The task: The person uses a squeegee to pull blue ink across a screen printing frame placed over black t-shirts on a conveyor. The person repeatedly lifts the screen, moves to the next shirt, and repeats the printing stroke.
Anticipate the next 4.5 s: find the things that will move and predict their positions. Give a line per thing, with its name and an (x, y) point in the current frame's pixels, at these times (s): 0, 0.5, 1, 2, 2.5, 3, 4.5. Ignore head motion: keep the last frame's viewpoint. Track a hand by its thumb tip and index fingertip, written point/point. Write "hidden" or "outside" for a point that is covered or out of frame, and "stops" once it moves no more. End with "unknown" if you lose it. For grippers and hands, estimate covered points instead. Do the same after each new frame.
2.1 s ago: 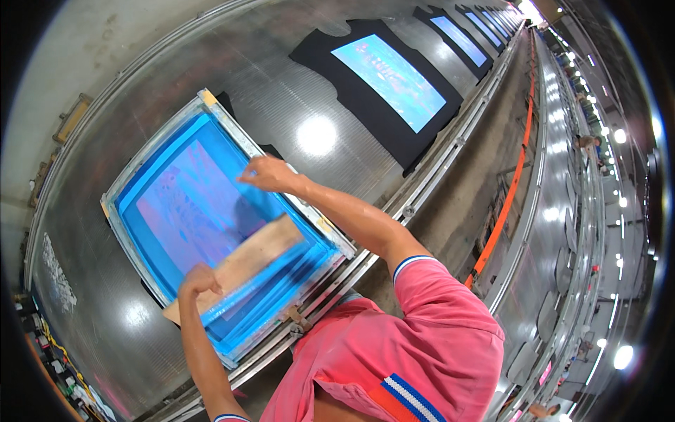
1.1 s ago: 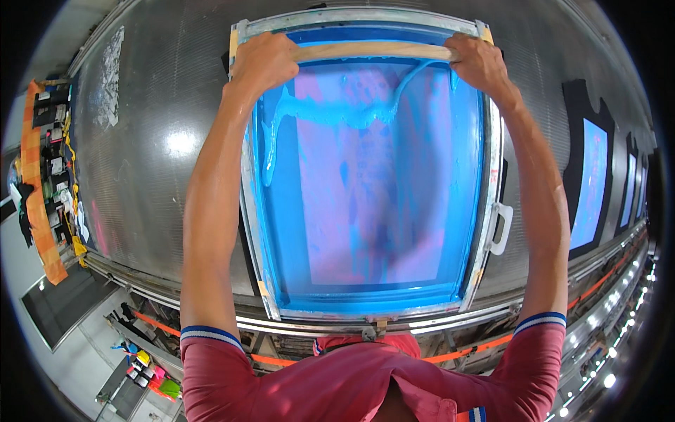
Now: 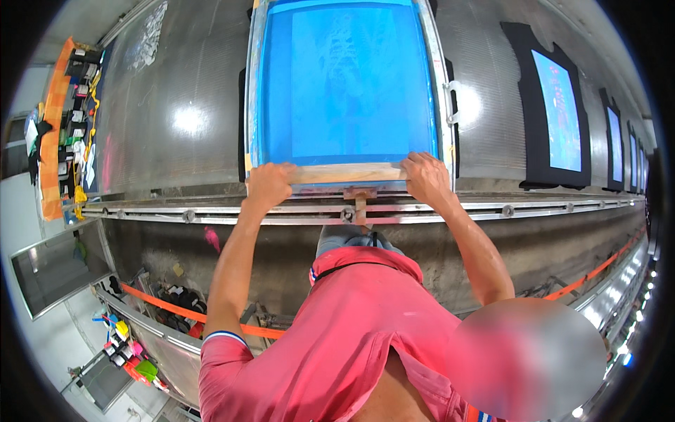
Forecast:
wooden squeegee: (346, 173) (342, 30) (342, 5) (349, 185) (353, 196) (348, 159) outside
left hand: (282, 182)/(293, 168) (283, 41)/(287, 38) (281, 15)/(293, 10) (282, 193)/(293, 176) (310, 199)/(312, 176) (321, 161)/(324, 156) (327, 2)/(332, 0)
right hand: (414, 173)/(411, 171) (403, 26)/(396, 26) (400, 9)/(392, 5) (415, 183)/(411, 178) (422, 195)/(414, 188) (451, 107)/(452, 95) (463, 103)/(462, 100)

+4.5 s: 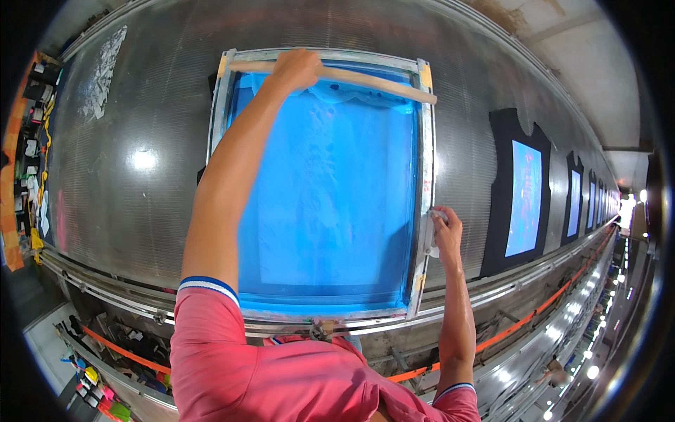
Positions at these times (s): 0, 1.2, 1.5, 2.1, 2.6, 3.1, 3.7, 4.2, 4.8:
blue screen printing frame: (322, 185) (398, 189) (480, 242) (476, 306) (472, 313) (472, 303) (465, 291) (266, 282) (99, 325)
wooden squeegee: (335, 76) (437, 274) (477, 272) (476, 263) (481, 275) (476, 278) (421, 296) (169, 362) (125, 409)
left hand: (307, 76)/(313, 73) (413, 298)/(407, 276) (471, 297)/(455, 264) (482, 278)/(468, 238) (484, 291)/(476, 247) (476, 297)/(468, 245) (415, 315)/(395, 264) (186, 380)/(171, 356) (127, 414)/(126, 401)
right hand: (434, 216)/(433, 210) (504, 229)/(503, 224) (535, 300)/(535, 297) (486, 358)/(485, 355) (475, 365)/(474, 361) (479, 353)/(478, 348) (486, 332)/(487, 328) (415, 335)/(419, 324) (74, 312)/(75, 302)

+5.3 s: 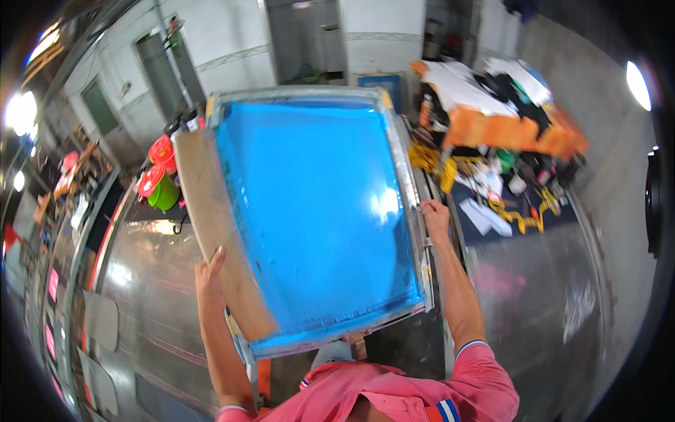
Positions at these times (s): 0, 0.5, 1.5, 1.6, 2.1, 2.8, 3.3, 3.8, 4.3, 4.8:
blue screen printing frame: (316, 216) (361, 105) (297, 60) (277, 62) (223, 81) (166, 104) (136, 117) (120, 119) (99, 136) (82, 154)
wooden squeegee: (216, 237) (299, 114) (269, 77) (254, 80) (211, 99) (157, 117) (128, 131) (112, 136) (98, 154) (88, 174)
left hand: (222, 246)/(229, 248) (300, 110)/(304, 117) (274, 77)/(278, 83) (259, 79)/(263, 84) (216, 97)/(218, 102) (160, 115)/(162, 118) (130, 128)/(132, 133) (114, 135)/(115, 138) (99, 152)/(100, 155) (90, 172)/(90, 175)
right hand: (425, 201)/(423, 202) (449, 90)/(446, 93) (346, 40)/(345, 43) (324, 41)/(324, 44) (245, 61)/(245, 63) (181, 87)/(181, 89) (151, 98)/(151, 99) (133, 101)/(134, 101) (106, 117)/(106, 118) (85, 136)/(84, 138)

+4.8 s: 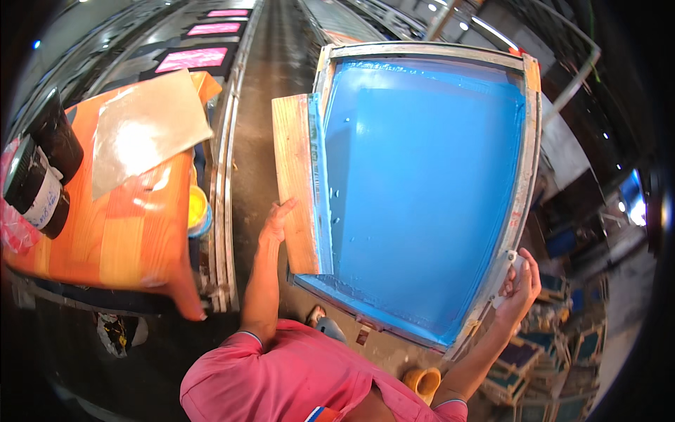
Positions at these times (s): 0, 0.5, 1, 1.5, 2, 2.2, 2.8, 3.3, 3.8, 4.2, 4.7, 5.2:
blue screen printing frame: (422, 195) (406, 191) (421, 196) (416, 188) (407, 149) (404, 111) (358, 32) (296, 12) (259, 39) (256, 48) stops
wooden squeegee: (297, 185) (298, 180) (303, 184) (306, 183) (333, 117) (344, 80) (312, 16) (271, 11) (250, 32) (250, 42) (249, 47) (248, 29)
left hand: (293, 199)/(300, 197) (291, 190)/(296, 189) (299, 193)/(300, 191) (308, 198)/(312, 191) (336, 125)/(336, 126) (345, 85)/(342, 89) (315, 14)/(313, 20) (275, 9)/(273, 14) (254, 30)/(255, 38) (255, 37)/(255, 48) (255, 44)/(254, 53) (260, 29)/(256, 35)
right hand: (526, 261)/(522, 249) (518, 254)/(514, 240) (509, 271)/(509, 262) (504, 266)/(508, 260) (485, 208)/(490, 206) (483, 155)/(485, 154) (420, 30)/(421, 36) outside outside/(285, 1) (287, 5)/(285, 8) (284, 6)/(283, 9) outside

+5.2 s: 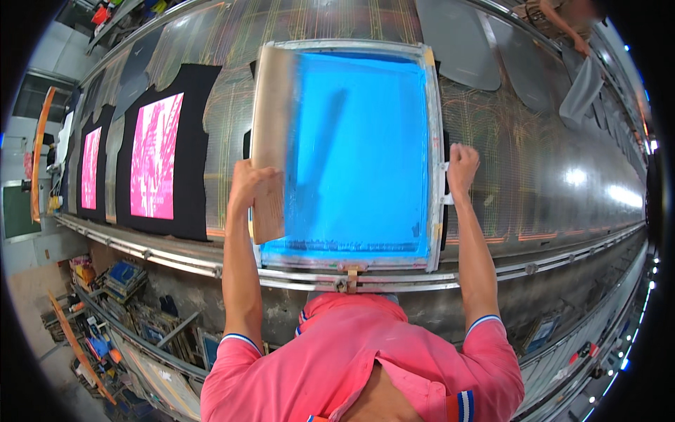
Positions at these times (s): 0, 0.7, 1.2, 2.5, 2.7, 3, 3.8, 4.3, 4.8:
wooden squeegee: (272, 146) (351, 64) (350, 110) (351, 118) (350, 71) (349, 67) (342, 215) (341, 242) (343, 245)
left hand: (276, 169)/(273, 165) (309, 69)/(310, 63) (303, 111)/(311, 107) (305, 118)/(309, 118) (307, 71)/(309, 72) (304, 69)/(308, 67) (294, 213)/(303, 206) (307, 248)/(303, 234) (325, 248)/(331, 239)
right hand: (454, 146)/(461, 142) (399, 68)/(395, 66) (400, 113)/(397, 111) (400, 120)/(398, 119) (397, 75)/(393, 73) (397, 70)/(392, 67) (394, 218)/(389, 213) (384, 235)/(393, 212) (443, 154)/(447, 157)

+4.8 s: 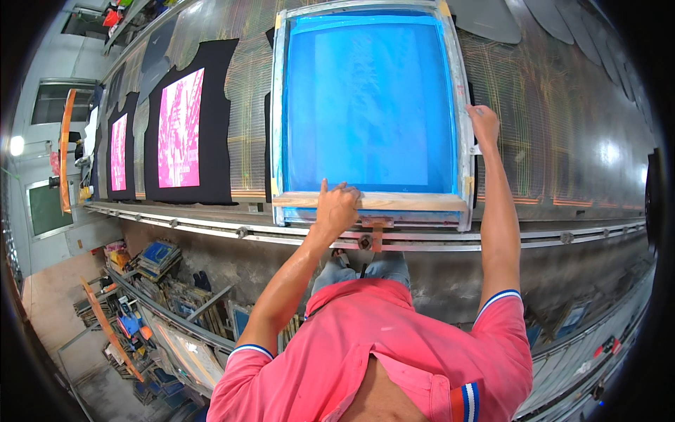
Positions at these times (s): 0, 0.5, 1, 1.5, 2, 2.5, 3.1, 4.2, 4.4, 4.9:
blue screen printing frame: (369, 108) (305, 103) (224, 116) (203, 121) (203, 125) (207, 132) (207, 124) (202, 130) stops
wooden squeegee: (369, 200) (293, 194) (211, 198) (194, 195) (185, 192) (184, 189) (185, 188) (191, 156) (185, 117) (194, 68)
left hand: (350, 204)/(357, 194) (269, 199)/(274, 189) (192, 200)/(197, 193) (183, 199)/(183, 190) (178, 196)/(179, 188) (176, 191)/(182, 185) (174, 194)/(176, 185) (175, 160)/(178, 156) (179, 119)/(183, 116) (168, 82)/(171, 78)
right hand: (469, 104)/(474, 108) (390, 76)/(403, 80) (265, 108)/(276, 109) (247, 113)/(250, 113) (240, 113)/(245, 114) (248, 114)/(252, 117) (235, 118)/(239, 119) (219, 114)/(230, 107) (206, 119)/(212, 109) (222, 58)/(225, 54)

